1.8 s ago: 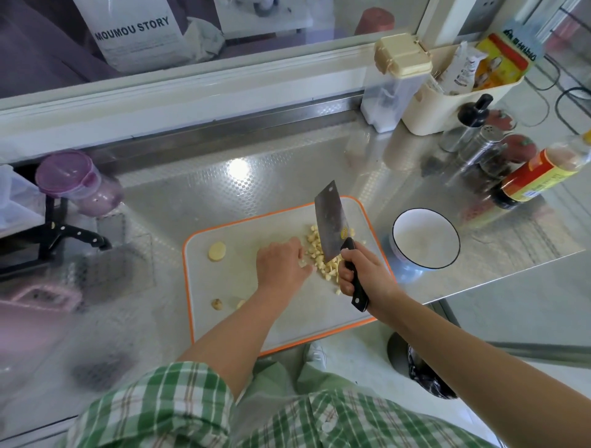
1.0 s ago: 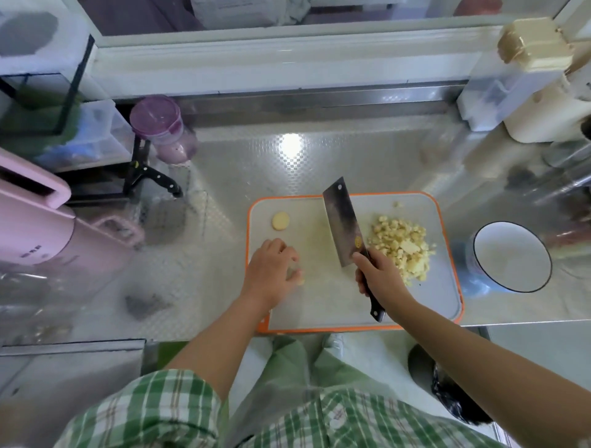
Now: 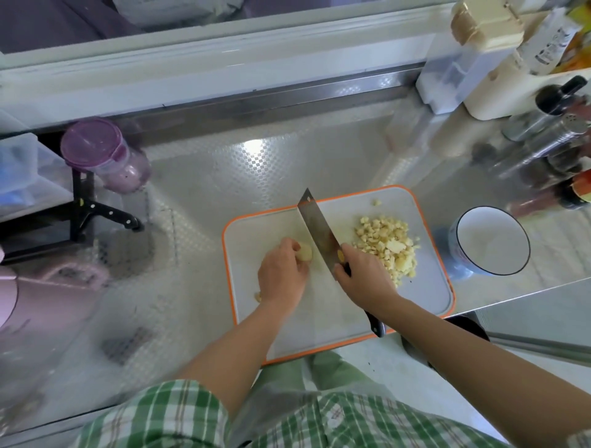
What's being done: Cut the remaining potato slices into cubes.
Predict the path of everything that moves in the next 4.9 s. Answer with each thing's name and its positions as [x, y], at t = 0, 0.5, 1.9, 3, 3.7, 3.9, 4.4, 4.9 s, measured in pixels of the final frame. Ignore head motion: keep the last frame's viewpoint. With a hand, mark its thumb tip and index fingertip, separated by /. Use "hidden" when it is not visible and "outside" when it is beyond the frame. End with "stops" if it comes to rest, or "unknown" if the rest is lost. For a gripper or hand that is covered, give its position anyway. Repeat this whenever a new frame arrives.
cleaver with black handle: [325, 240] [315, 242] [304, 231] [296, 239] [333, 208] [338, 216] [330, 229] [324, 239]
left hand: [301, 260]/[296, 248] [302, 259]/[297, 248] [305, 258]/[295, 248] [297, 255]/[296, 254] [296, 260]/[296, 242] [296, 262]/[311, 239] [311, 259]/[302, 247] [305, 257]/[302, 254]
right hand: [341, 263]/[350, 266] [341, 260]/[349, 265] [323, 253]/[330, 256] [321, 257]/[329, 261] [344, 231]/[353, 237] [353, 238]/[365, 247] [345, 249]/[357, 257] [345, 259]/[354, 265]

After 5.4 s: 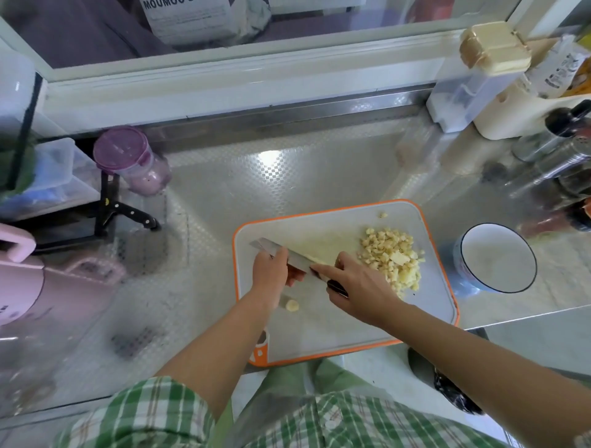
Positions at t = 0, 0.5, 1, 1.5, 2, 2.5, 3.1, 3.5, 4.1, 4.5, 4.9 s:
cleaver with black handle: [297, 261] [308, 246] [347, 241] [336, 244] [333, 242] [329, 245] [328, 239] [317, 243] [315, 243] [319, 239] [311, 243]
left hand: [284, 255]/[295, 264] [273, 233]/[290, 247] [306, 261]/[310, 259] [313, 269]/[310, 256] [309, 260]/[310, 255] [315, 269]/[309, 257] [316, 267]/[312, 260] [310, 263]/[308, 260] [308, 264]/[302, 260] [310, 262]/[305, 260] [303, 261]/[302, 261]
right hand: [329, 288]/[315, 265] [334, 273]/[319, 242] [362, 272]/[371, 275] [348, 274]/[351, 270] [347, 266]/[355, 274] [344, 271]/[349, 280] [337, 264]/[341, 270] [328, 270]/[331, 272] [326, 268]/[329, 271] [328, 264]/[330, 263] [322, 269]/[323, 266]

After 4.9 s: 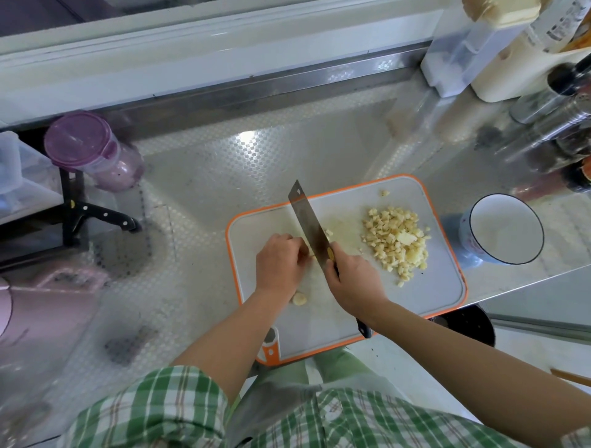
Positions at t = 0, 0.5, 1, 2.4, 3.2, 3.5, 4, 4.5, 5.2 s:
cleaver with black handle: [314, 231] [312, 228] [316, 227] [350, 249] [323, 265] [318, 264] [313, 263] [309, 261] [305, 259]
small pale potato slice: [299, 298] [299, 298] [299, 298] [306, 287] [315, 278] [313, 280] [313, 282] [312, 283] [309, 282]
left hand: [306, 251]/[304, 251] [309, 254]/[302, 252] [306, 252]/[305, 252] [307, 287]/[302, 287] [314, 274]/[303, 278] [310, 279]/[306, 280] [311, 275]/[310, 276] [309, 278]/[307, 279] [303, 275]/[304, 276]
right hand: [328, 258]/[328, 254] [327, 255]/[329, 253] [329, 251]/[331, 253] [364, 269]/[370, 277] [341, 281]/[356, 293] [342, 284]/[351, 291] [336, 284]/[343, 287] [331, 283]/[338, 287] [327, 282]/[334, 286]

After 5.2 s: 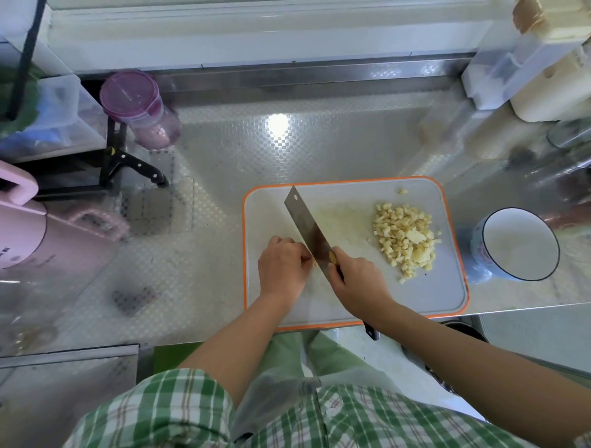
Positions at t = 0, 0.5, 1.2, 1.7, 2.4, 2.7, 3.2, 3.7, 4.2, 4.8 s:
cleaver with black handle: [313, 236] [313, 228] [338, 232] [325, 237] [321, 232] [317, 235] [310, 227] [304, 244] [369, 229] [336, 242]
left hand: [308, 252]/[309, 255] [308, 253]/[309, 255] [320, 254]/[311, 248] [315, 249]/[310, 250] [312, 253]/[310, 250] [311, 253]/[308, 256] [308, 251]/[311, 253] [287, 264]/[275, 250] [307, 267]/[315, 252] [321, 250]/[314, 252]
right hand: [330, 262]/[336, 266] [327, 254]/[331, 258] [354, 255]/[362, 266] [343, 262]/[349, 271] [336, 259]/[342, 264] [333, 262]/[338, 267] [326, 254]/[330, 254] [322, 267]/[328, 270] [381, 253]/[384, 260] [353, 266]/[363, 276]

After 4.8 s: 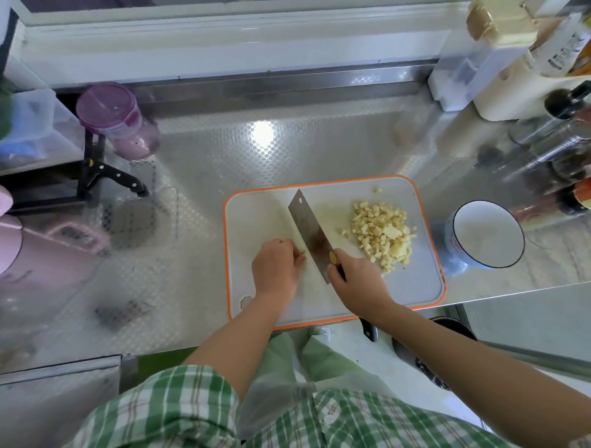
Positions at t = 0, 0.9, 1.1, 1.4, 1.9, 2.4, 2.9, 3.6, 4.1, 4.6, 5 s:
cleaver with black handle: [315, 241] [300, 238] [300, 236] [318, 226] [314, 236] [309, 236] [300, 233] [347, 227] [307, 221] [310, 233] [309, 234]
left hand: [302, 250]/[295, 252] [297, 248]/[296, 251] [297, 249]/[295, 251] [292, 255]/[294, 245] [298, 250]/[294, 251] [294, 247]/[295, 248] [296, 247]/[294, 249] [289, 243]/[293, 241] [315, 224]/[316, 241] [302, 226]/[302, 238] [308, 229]/[306, 244]
right hand: [333, 263]/[342, 272] [320, 267]/[325, 270] [319, 264]/[325, 268] [335, 252]/[341, 262] [333, 260]/[341, 270] [325, 262]/[331, 271] [316, 260]/[319, 260] [359, 252]/[359, 251] [325, 263]/[318, 231] [335, 251]/[328, 227] [325, 250]/[315, 225]

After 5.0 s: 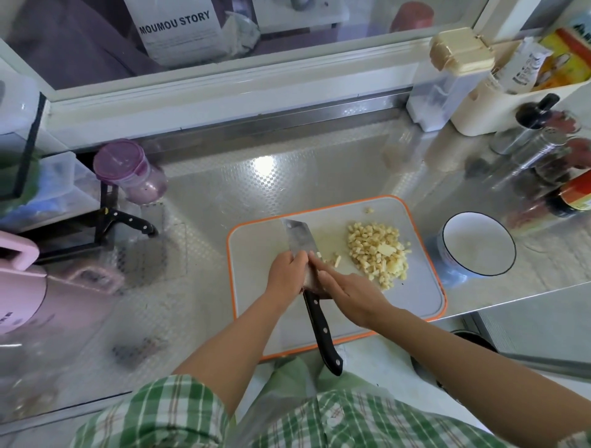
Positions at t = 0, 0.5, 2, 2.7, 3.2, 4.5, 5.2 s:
cleaver with black handle: [306, 259] [307, 258] [346, 232] [354, 237] [338, 232] [300, 256] [289, 258]
left hand: [305, 254]/[304, 268] [298, 248]/[301, 265] [310, 253]/[306, 254] [322, 271]/[325, 267] [301, 268]/[299, 267] [295, 266]/[292, 273] [278, 270]/[279, 264]
right hand: [321, 272]/[310, 250] [322, 275]/[329, 239] [358, 261]/[360, 261] [363, 264]/[369, 275] [350, 261]/[355, 271] [319, 284]/[318, 279] [305, 284]/[306, 285]

